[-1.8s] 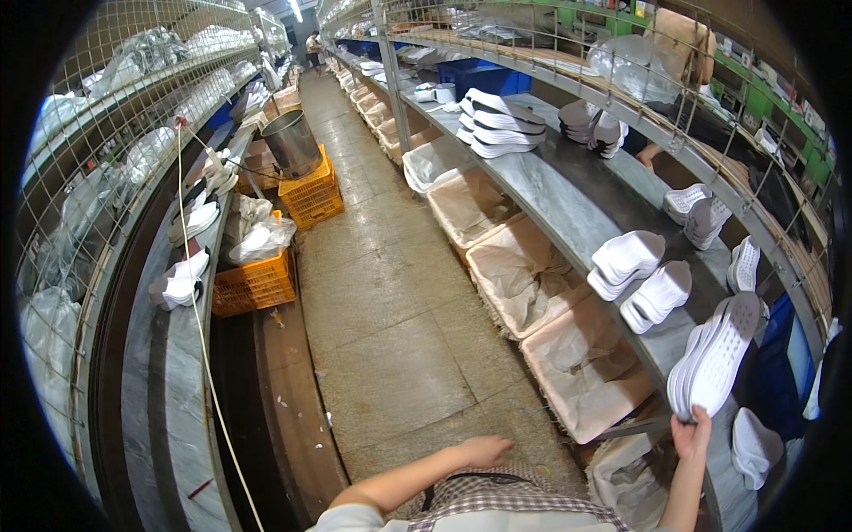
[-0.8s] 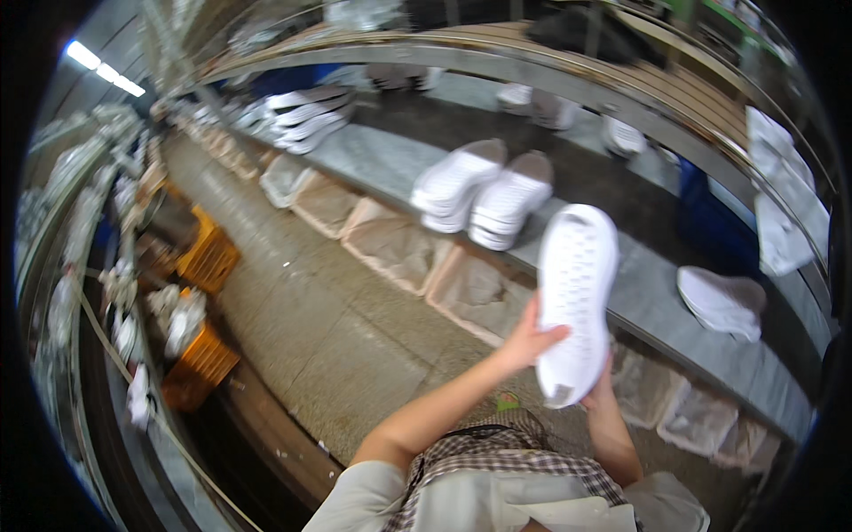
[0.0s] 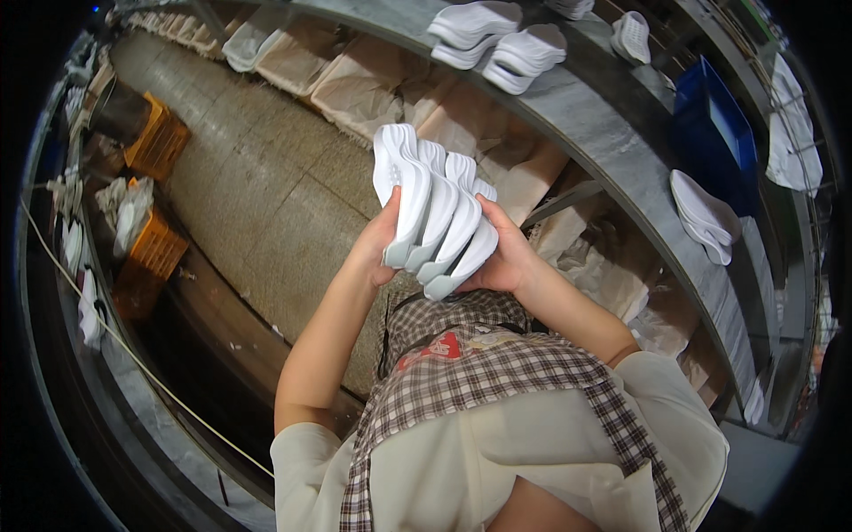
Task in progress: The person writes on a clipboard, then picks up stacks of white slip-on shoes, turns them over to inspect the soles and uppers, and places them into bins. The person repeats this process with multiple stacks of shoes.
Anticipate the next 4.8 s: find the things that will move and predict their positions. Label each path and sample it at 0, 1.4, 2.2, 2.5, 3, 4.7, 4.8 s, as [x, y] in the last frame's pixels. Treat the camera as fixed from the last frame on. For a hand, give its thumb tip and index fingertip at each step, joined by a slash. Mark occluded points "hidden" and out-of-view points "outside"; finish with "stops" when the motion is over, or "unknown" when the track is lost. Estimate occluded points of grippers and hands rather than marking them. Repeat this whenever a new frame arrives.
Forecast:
stack of white shoe soles: [434, 217] [410, 251] [412, 251] [413, 254] [382, 225] [395, 222] [395, 220]
left hand: [395, 186]/[429, 195] [387, 227]/[416, 233] [385, 230]/[407, 241] [384, 231]/[413, 240] [365, 233]/[390, 218] [342, 224]/[377, 198] [342, 225]/[376, 199]
right hand: [482, 192]/[438, 213] [454, 230]/[418, 251] [458, 230]/[418, 253] [457, 233]/[418, 255] [444, 213]/[434, 202] [468, 172]/[427, 142] [470, 172]/[429, 142]

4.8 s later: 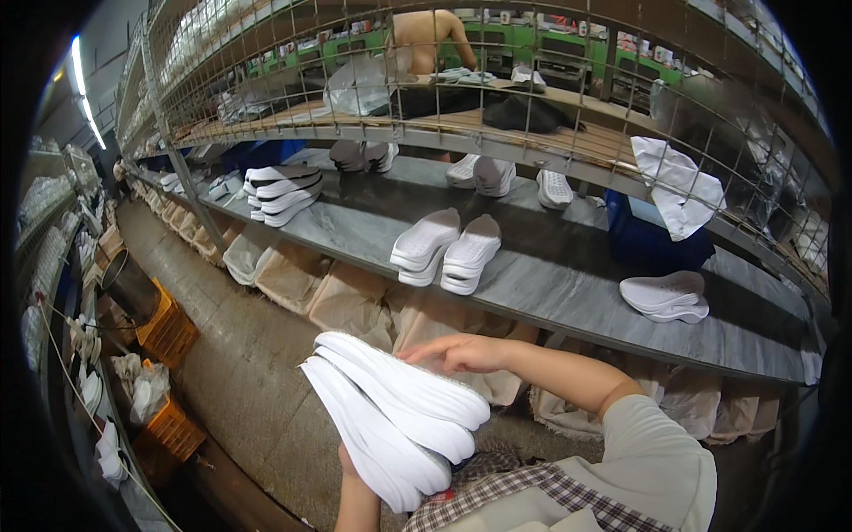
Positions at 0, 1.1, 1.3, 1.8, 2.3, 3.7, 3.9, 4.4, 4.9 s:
stack of white shoe soles: [394, 416] [409, 424] [425, 413] [425, 428] [440, 420] [456, 435] [461, 431] [495, 350] [482, 370]
white sole with green tread: hidden [343, 454] [333, 460] [337, 440] [351, 430] hidden hidden hidden hidden
left hand: [355, 424]/[379, 403] [336, 447]/[359, 411] [316, 448]/[353, 416] [321, 420]/[353, 406] [360, 413]/[367, 398] [427, 482]/[419, 462] [438, 472]/[428, 454] [496, 375]/[475, 369] [478, 407]/[472, 405]
right hand: [436, 372]/[403, 359] [431, 398]/[409, 408] [442, 391]/[417, 403] [445, 408]/[422, 416] [463, 406]/[442, 407] [476, 414]/[462, 424] [473, 399]/[468, 417] [479, 329]/[486, 323] [466, 359]/[468, 339]

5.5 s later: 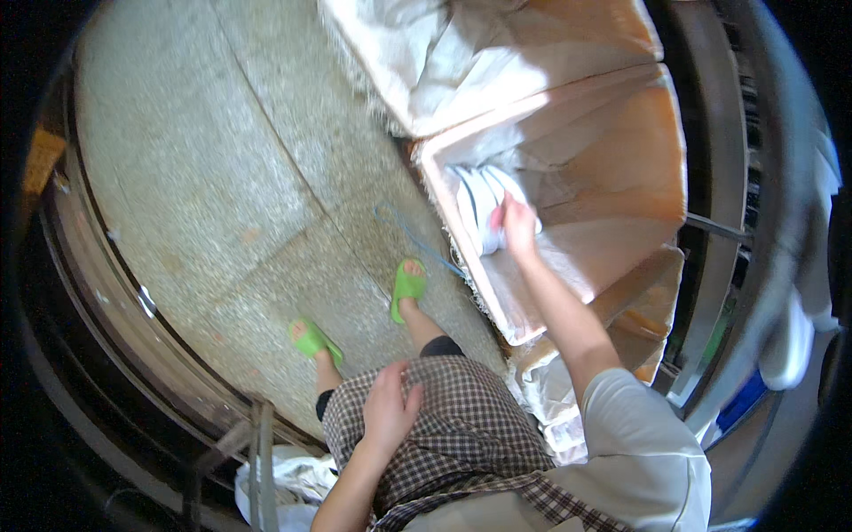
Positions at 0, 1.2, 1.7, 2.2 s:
stack of white shoe soles: hidden [742, 108] [778, 295] [714, 440]
left hand: [417, 388]/[403, 366] [433, 460]/[414, 425] [512, 490]/[531, 442] [718, 472]/[762, 413]
right hand: [501, 197]/[492, 213] [759, 124]/[749, 119] [746, 358]/[740, 346] [656, 475]/[647, 440]

